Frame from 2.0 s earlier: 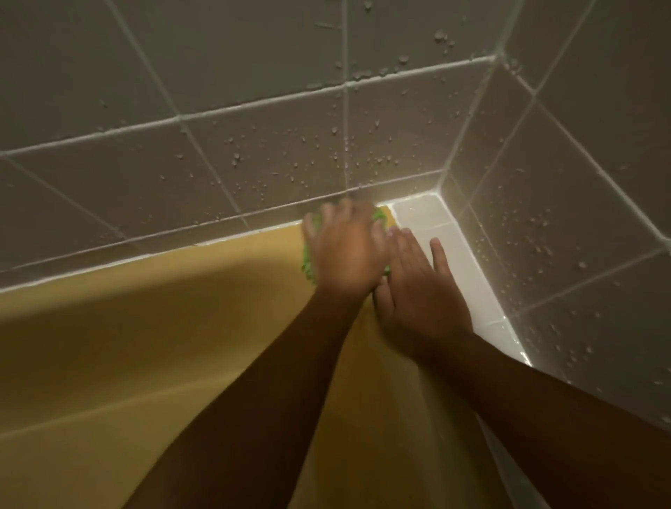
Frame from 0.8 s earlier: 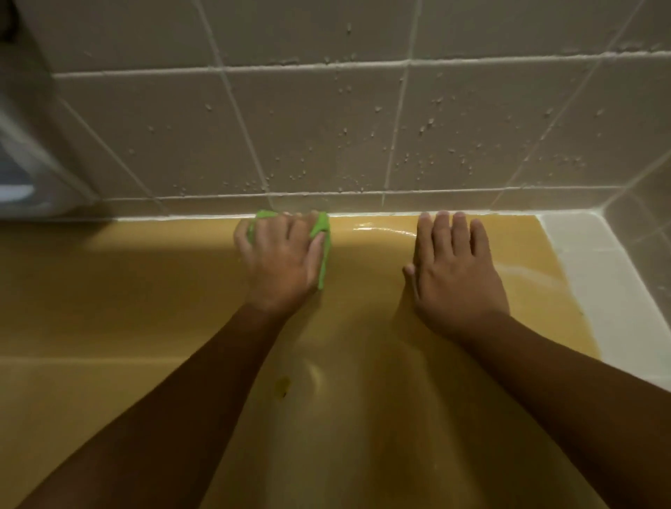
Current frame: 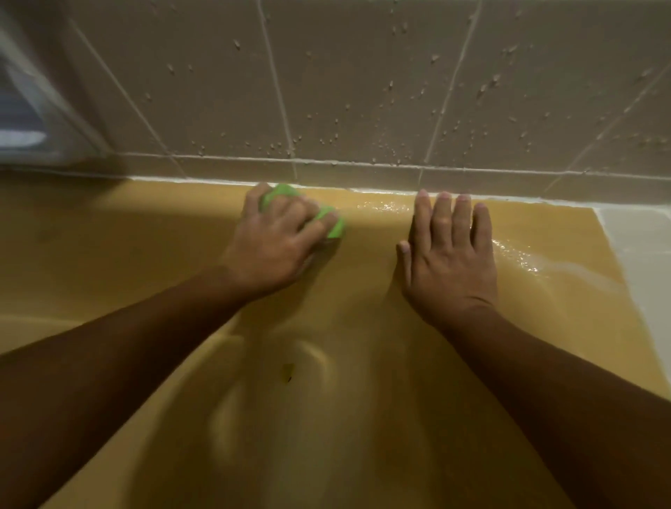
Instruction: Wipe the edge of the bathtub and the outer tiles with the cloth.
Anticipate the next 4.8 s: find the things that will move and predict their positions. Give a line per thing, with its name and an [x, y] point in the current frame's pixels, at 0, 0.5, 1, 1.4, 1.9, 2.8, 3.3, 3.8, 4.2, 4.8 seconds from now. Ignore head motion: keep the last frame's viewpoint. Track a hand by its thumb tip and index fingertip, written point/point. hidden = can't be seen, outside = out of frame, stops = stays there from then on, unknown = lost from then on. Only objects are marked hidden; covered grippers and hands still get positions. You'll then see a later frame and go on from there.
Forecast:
green cloth: [300, 212] [249, 212] [245, 204] [198, 206] [210, 203] [84, 198] outside outside outside [17, 162]
left hand: [325, 231]/[324, 203] [272, 202]/[256, 186] [269, 190]/[250, 185] [216, 186]/[199, 181] [246, 204]/[235, 189] [101, 203]/[91, 188] outside outside outside [7, 127]/[39, 135]
right hand: [408, 239]/[432, 190] [384, 237]/[406, 189] [355, 231]/[377, 187] [312, 230]/[333, 188] [269, 229]/[280, 185] [150, 222]/[143, 176] [89, 230]/[52, 175] [19, 208]/[6, 142] [35, 226]/[16, 148] [76, 220]/[58, 148]

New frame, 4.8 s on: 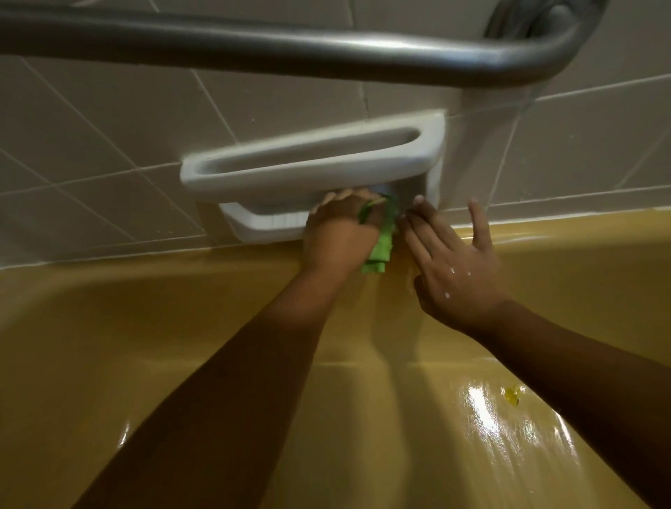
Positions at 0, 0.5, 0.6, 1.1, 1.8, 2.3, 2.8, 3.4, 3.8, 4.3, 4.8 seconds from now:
green cloth: [371, 231] [385, 229] [398, 233] [340, 271] [234, 233] [224, 216] [187, 199] [290, 189] [321, 180] [348, 165] [399, 156]
left hand: [382, 205]/[376, 207] [396, 188]/[387, 196] [404, 191]/[396, 195] [321, 227]/[326, 221] [199, 225]/[208, 223] [181, 209]/[189, 203] [138, 178]/[151, 180] [292, 133]/[285, 152] [333, 133]/[316, 153] [388, 136]/[370, 166] [453, 161]/[453, 140]
right hand: [427, 270]/[412, 215] [478, 249]/[450, 203] [483, 236]/[462, 187] [295, 179]/[312, 167] [203, 179]/[237, 180] [205, 174]/[238, 179] [203, 177]/[233, 183] [367, 163]/[369, 155] [409, 181]/[394, 144] [449, 182]/[444, 123] [559, 165]/[558, 126]

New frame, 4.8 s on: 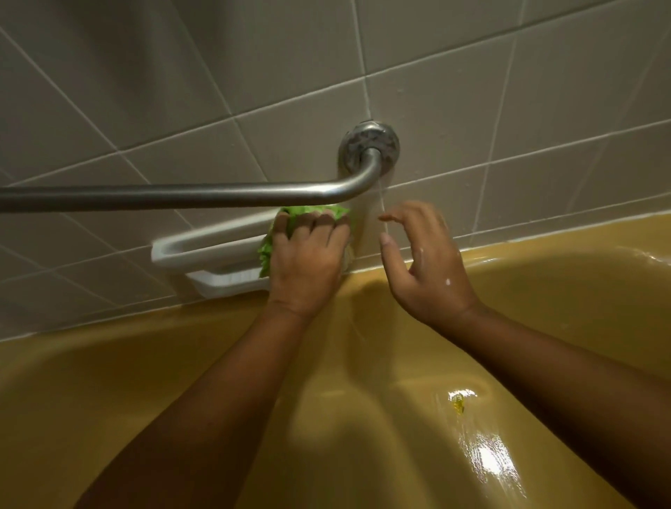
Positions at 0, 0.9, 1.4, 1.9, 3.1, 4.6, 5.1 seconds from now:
green cloth: [302, 233] [321, 271] [284, 280] [261, 287] [185, 395] [260, 385] [243, 348]
left hand: [338, 233]/[337, 219] [338, 288]/[344, 263] [293, 310]/[300, 278] [259, 308]/[266, 287] [174, 385]/[163, 370] [262, 407]/[249, 355] [238, 346]/[225, 339]
right hand: [388, 236]/[384, 213] [308, 183]/[331, 191] [339, 235]/[365, 185] [304, 314]/[297, 279] [186, 390]/[196, 385] [267, 385]/[270, 371] [246, 337]/[256, 326]

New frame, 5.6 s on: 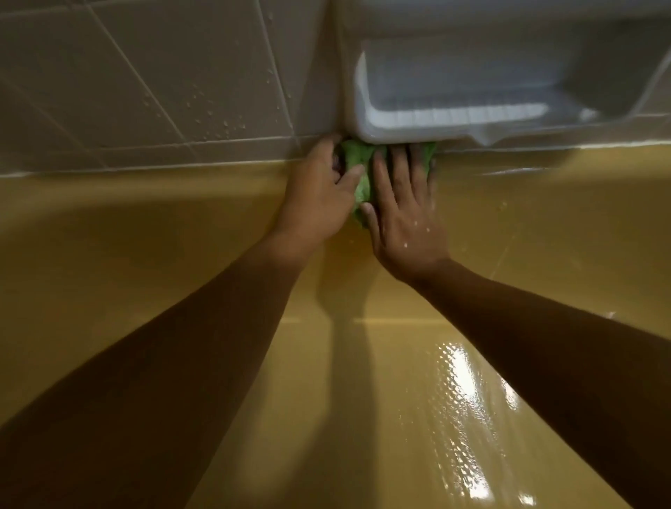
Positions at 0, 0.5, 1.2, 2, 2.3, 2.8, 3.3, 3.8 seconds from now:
green cloth: [380, 174] [315, 173] [309, 180] [241, 181] [211, 184] [61, 190] outside outside
left hand: [359, 168]/[352, 143] [259, 186]/[257, 173] [242, 191]/[249, 164] [191, 212]/[177, 165] [132, 216]/[104, 167] [36, 238]/[7, 198] outside outside
right hand: [370, 198]/[387, 151] [298, 187]/[311, 149] [302, 204]/[308, 163] [226, 202]/[237, 162] [197, 203]/[208, 163] [47, 207]/[63, 170] outside outside

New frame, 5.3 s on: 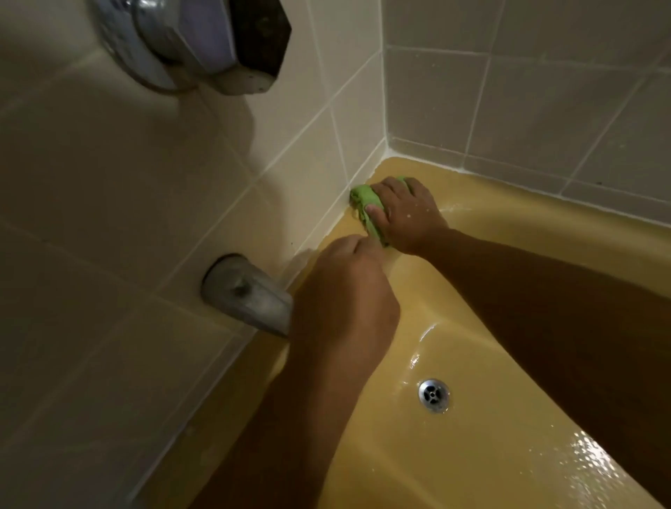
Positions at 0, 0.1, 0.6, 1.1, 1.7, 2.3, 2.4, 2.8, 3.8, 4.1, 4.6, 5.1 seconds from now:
green cloth: [374, 208] [374, 209] [335, 252] [318, 275] [238, 390] [209, 436] [198, 461] [195, 447] outside [228, 474] [244, 472] outside
left hand: [367, 265]/[372, 238] [316, 266]/[323, 256] [277, 265]/[284, 274] [267, 266]/[271, 274] [227, 302]/[248, 260] [94, 466]/[121, 416] [89, 495]/[112, 443] outside/[99, 502] outside/[224, 476] [232, 460]/[240, 429] [262, 474]/[264, 449] outside
right hand: [369, 203]/[375, 190] [368, 201]/[375, 189] [327, 257]/[329, 241] [302, 309]/[302, 273] [226, 402]/[235, 367] [188, 458]/[209, 415] [185, 475]/[203, 430] [178, 458]/[203, 415] outside outside outside outside

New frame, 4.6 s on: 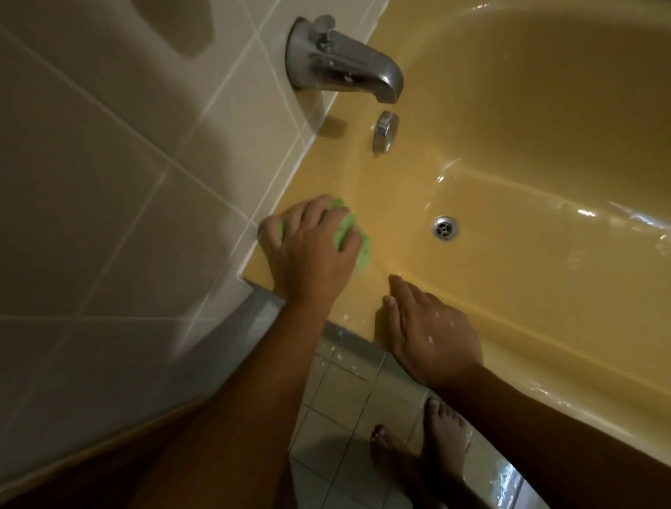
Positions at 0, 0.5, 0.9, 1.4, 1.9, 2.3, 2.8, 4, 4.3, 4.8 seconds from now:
green cloth: [333, 236] [363, 299] [378, 307] [382, 317] [374, 314] [412, 330] [474, 360] [589, 427] [665, 461] outside
left hand: [352, 231]/[345, 221] [384, 297]/[383, 287] [398, 306]/[398, 298] [403, 324]/[409, 309] [392, 320]/[392, 306] [433, 339]/[431, 323] [504, 379]/[495, 358] [606, 430]/[602, 404] outside outside
right hand: [392, 300]/[393, 279] [409, 316]/[410, 293] [425, 326]/[428, 310] [489, 356]/[490, 341] [529, 374]/[528, 360] [568, 399]/[570, 376] [610, 425]/[613, 396] outside outside outside

